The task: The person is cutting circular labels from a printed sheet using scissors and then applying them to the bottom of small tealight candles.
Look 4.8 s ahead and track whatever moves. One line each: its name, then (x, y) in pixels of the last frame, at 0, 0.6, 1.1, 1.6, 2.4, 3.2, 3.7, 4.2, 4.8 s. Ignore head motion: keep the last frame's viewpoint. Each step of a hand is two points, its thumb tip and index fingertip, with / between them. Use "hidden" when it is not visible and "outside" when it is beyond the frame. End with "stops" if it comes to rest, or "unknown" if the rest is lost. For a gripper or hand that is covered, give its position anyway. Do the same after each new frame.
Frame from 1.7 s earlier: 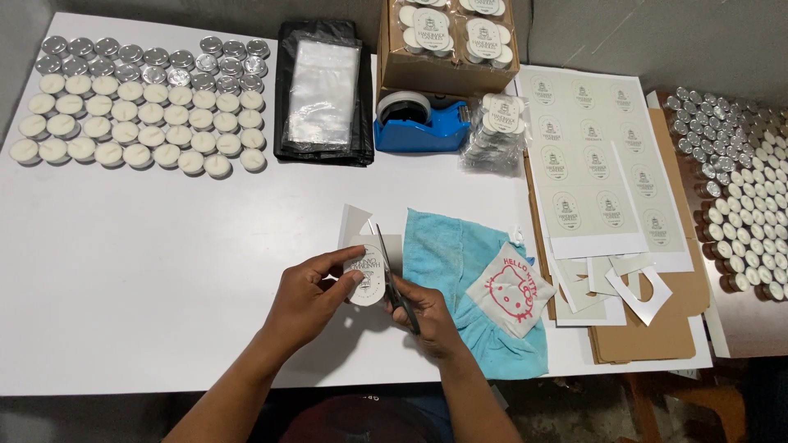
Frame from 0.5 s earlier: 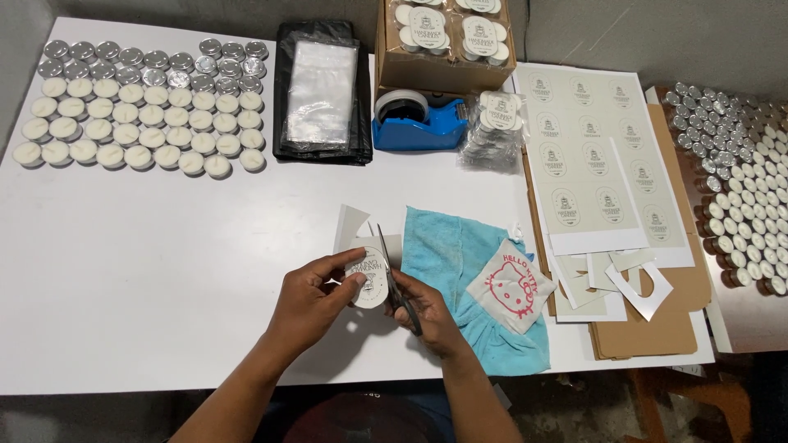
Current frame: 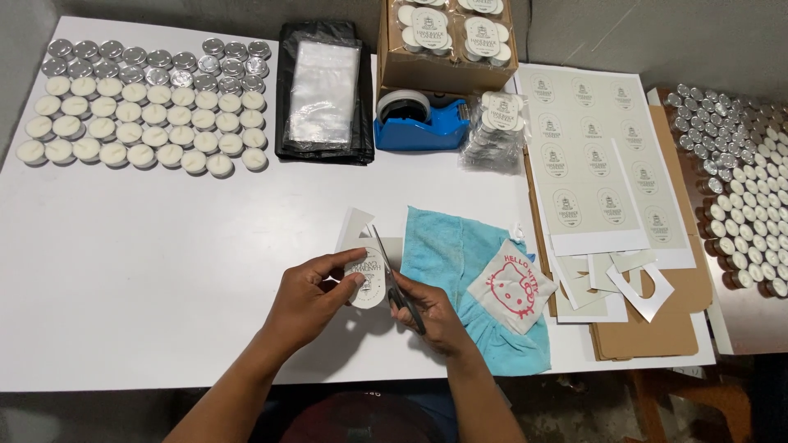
left hand: (360, 281)/(363, 253) (354, 279)/(359, 253) (351, 281)/(360, 256) (351, 268)/(353, 248) (356, 278)/(350, 243) (354, 280)/(354, 245) (350, 270)/(346, 241) (351, 275)/(351, 251) (350, 270)/(354, 248)

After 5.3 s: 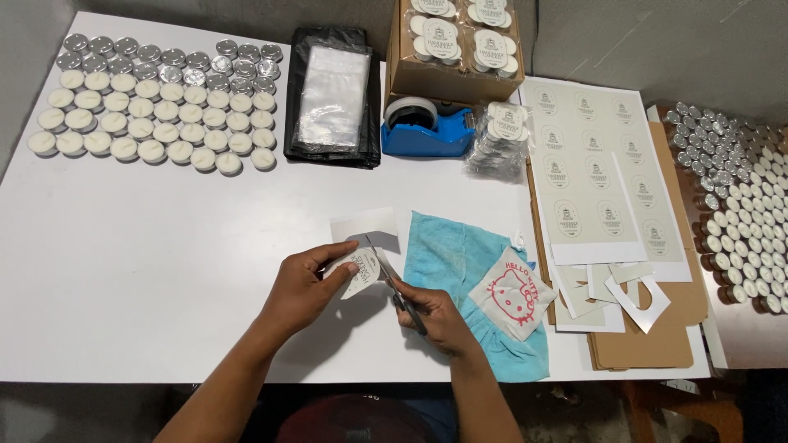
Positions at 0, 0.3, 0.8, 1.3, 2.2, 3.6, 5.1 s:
oval printed label: (357, 271) (358, 270) (358, 277) (354, 278) (350, 283) (312, 228) (221, 194)
black-handled scissors: (394, 285) (395, 285) (395, 288) (394, 290) (392, 294) (502, 235) (520, 248)
square paper offcut with oval hole: (368, 237) (365, 245) (370, 245) (364, 247) (366, 254) (363, 281) (399, 238)
left hand: (351, 265)/(356, 243) (358, 261)/(354, 242) (356, 270)/(351, 249) (357, 273)/(352, 250) (353, 280)/(349, 249) (305, 223)/(304, 217) (236, 207)/(211, 183)
right hand: (395, 317)/(391, 281) (394, 316)/(391, 278) (396, 320)/(389, 278) (394, 323)/(387, 283) (398, 326)/(389, 287) (507, 262)/(509, 234) (427, 265)/(428, 263)

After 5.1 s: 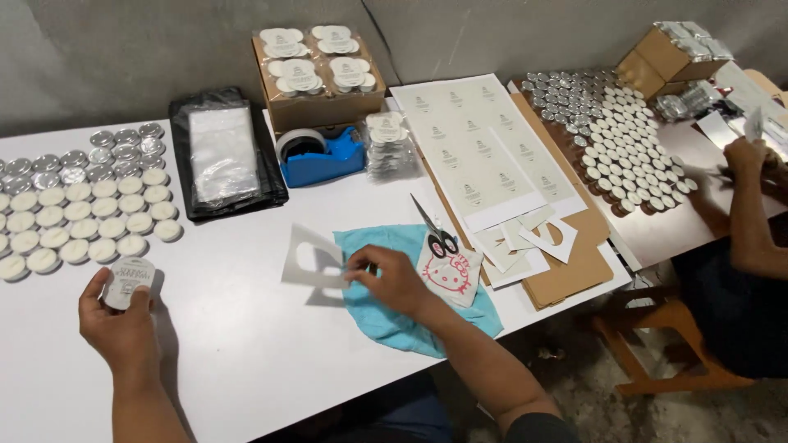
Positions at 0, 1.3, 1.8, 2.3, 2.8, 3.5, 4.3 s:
oval printed label: (128, 283) (243, 283) (257, 273) (384, 177) (385, 186) (390, 193) (390, 193)
black-handled scissors: (435, 231) (435, 231) (435, 231) (435, 231) (435, 231) (439, 197) (460, 206)
square paper offcut with oval hole: (315, 260) (521, 221) stops
white tealight candle: (167, 230) (167, 230) (167, 230) (167, 230) (167, 230) (163, 234) (183, 255)
left hand: (143, 289)/(108, 274) (234, 293)/(218, 273) (239, 288)/(226, 272) (210, 284)/(197, 272) (185, 287)/(179, 278) (173, 233)/(145, 238) (192, 260)/(165, 250)
right hand: (348, 274)/(348, 273) (270, 268)/(263, 260) (278, 263)/(274, 260) (395, 188)/(396, 189) (402, 190)/(411, 183) (443, 200)/(442, 192) (367, 251)/(366, 241)

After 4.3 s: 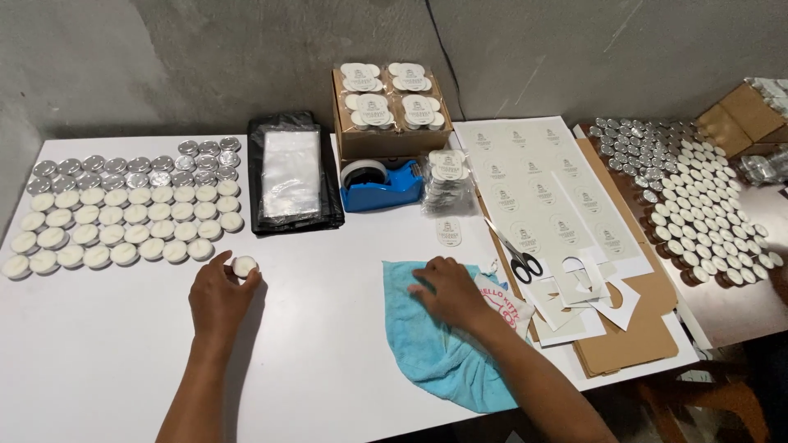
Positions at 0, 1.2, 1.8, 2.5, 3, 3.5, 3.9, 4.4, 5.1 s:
blue Hello Kitty towel: (453, 330) (395, 320) (395, 313) (390, 310) (392, 315) (391, 311) (394, 315) (395, 318) (434, 321)
white tealight candle: (244, 266) hidden hidden hidden hidden hidden hidden (325, 292) (317, 285)
left hand: (251, 272)/(228, 258) (336, 299)/(333, 290) (337, 298)/(336, 292) (332, 301)/(332, 301) (337, 301)/(334, 292) (336, 296)/(339, 291) (333, 298)/(334, 281) (330, 298)/(328, 281) (321, 297)/(318, 270)
right hand: (415, 287)/(415, 275) (332, 304)/(327, 287) (335, 303)/(330, 278) (330, 307)/(328, 278) (337, 306)/(331, 276) (337, 297)/(328, 283) (336, 301)/(333, 272) (340, 298)/(333, 278) (366, 306)/(368, 294)

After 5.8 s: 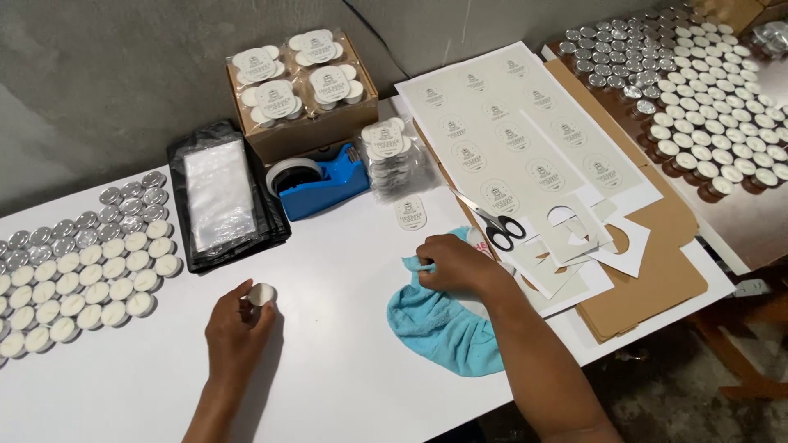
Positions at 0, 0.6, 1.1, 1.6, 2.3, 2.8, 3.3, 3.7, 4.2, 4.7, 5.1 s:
blue Hello Kitty towel: (449, 308) (451, 308) (448, 310) (446, 306) (432, 287) (432, 285) (403, 324) (403, 340) (403, 338) (384, 344) (382, 344)
white tealight candle: (260, 295) (351, 213) (356, 209) stops
white tealight candle: (140, 305) (140, 305) (140, 305) (140, 305) (139, 309) (144, 307) (182, 316) (218, 320) (259, 330) hidden hidden
left hand: (266, 309)/(247, 282) (356, 224)/(343, 203) (346, 234)/(335, 214) (255, 308)/(248, 301) (155, 313)/(119, 306) (155, 313)/(135, 307) (194, 323)/(172, 312) (224, 329)/(206, 314) (263, 344)/(255, 317) (296, 344)/(295, 327) (303, 348)/(303, 328)
right hand: (426, 277)/(440, 269) (425, 274)/(437, 272) (423, 273)/(435, 271) (413, 270)/(432, 266) (430, 268)/(444, 256) (428, 268)/(441, 258) (341, 328)/(335, 308) (324, 334)/(322, 315) (323, 327)/(321, 317) (300, 337)/(286, 327) (301, 348)/(289, 344)

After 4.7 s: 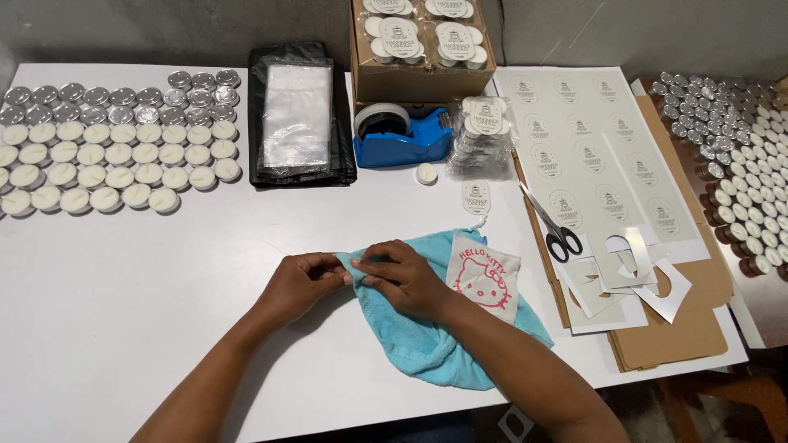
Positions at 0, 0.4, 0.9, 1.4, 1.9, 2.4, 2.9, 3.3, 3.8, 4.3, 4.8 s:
blue Hello Kitty towel: (446, 306) (448, 306) (446, 306) (446, 306) (445, 308) (444, 308) (444, 307) (449, 309) (453, 311) (503, 315) (504, 312)
white tealight candle: hidden hidden hidden hidden hidden (346, 272) (348, 273) (350, 273) (356, 267) (378, 227) (401, 175)
left hand: (349, 282)/(346, 266) (358, 287)/(355, 270) (353, 292)/(350, 282) (360, 291)/(361, 276) (361, 285)/(360, 277) (349, 273)/(356, 273) (355, 283)/(358, 282) (352, 283)/(353, 264) (358, 285)/(353, 261) (381, 240)/(374, 213) (404, 186)/(394, 161)
right hand: (363, 276)/(353, 263) (363, 287)/(357, 278) (361, 289)/(355, 265) (359, 293)/(355, 262) (358, 289)/(354, 271) (363, 290)/(347, 285) (360, 293)/(351, 265) (370, 279)/(364, 253) (375, 279)/(370, 274) (446, 267)/(449, 265) (452, 266)/(453, 263)

